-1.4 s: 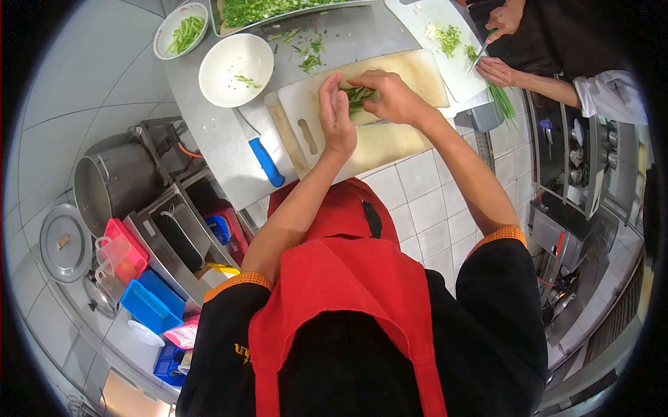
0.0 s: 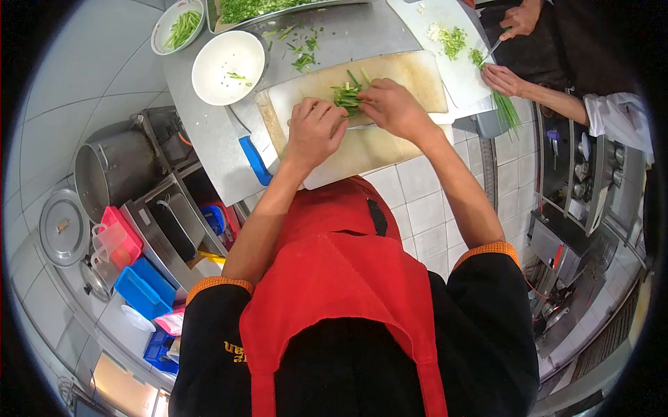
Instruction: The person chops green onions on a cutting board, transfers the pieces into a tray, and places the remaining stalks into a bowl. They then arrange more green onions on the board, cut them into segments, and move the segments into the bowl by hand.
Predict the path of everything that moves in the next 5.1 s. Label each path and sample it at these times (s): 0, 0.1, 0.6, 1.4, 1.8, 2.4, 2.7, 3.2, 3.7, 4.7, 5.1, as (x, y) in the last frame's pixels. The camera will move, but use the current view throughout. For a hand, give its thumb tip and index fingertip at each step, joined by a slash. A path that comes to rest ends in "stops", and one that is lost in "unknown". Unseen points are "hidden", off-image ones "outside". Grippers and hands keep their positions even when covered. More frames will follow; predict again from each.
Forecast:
left hand: (340, 121)/(345, 114) (337, 120)/(343, 113) (335, 117)/(338, 113) (352, 117)/(345, 99) (345, 113)/(332, 82) (236, 84)/(241, 69) (233, 78)/(237, 74) (235, 77)/(237, 73) (234, 79)/(235, 78) (246, 84)/(251, 80) (248, 79)/(251, 73)
right hand: (365, 103)/(364, 97) (368, 97)/(368, 92) (362, 78)/(366, 77) (350, 83)/(343, 79) (364, 83)/(357, 73) (392, 107)/(407, 78) (414, 113)/(419, 92) (432, 125)/(429, 110) (447, 130)/(440, 115) (465, 131)/(454, 121) (468, 132)/(457, 120)

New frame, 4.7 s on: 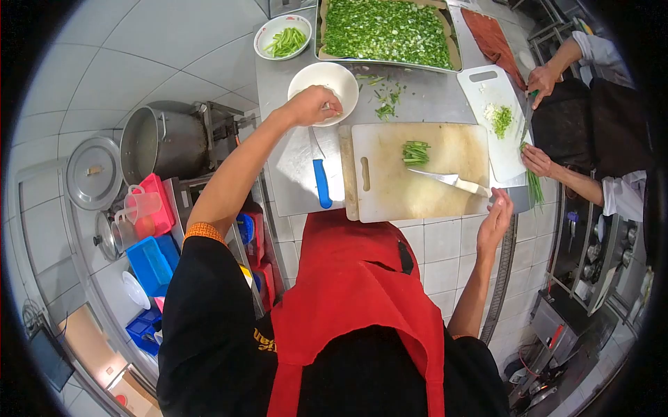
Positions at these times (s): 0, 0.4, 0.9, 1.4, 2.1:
left hand: (334, 114)/(338, 112) (337, 110)/(340, 106) (381, 104)/(378, 100) (404, 128)/(402, 120) (335, 100)/(332, 99)

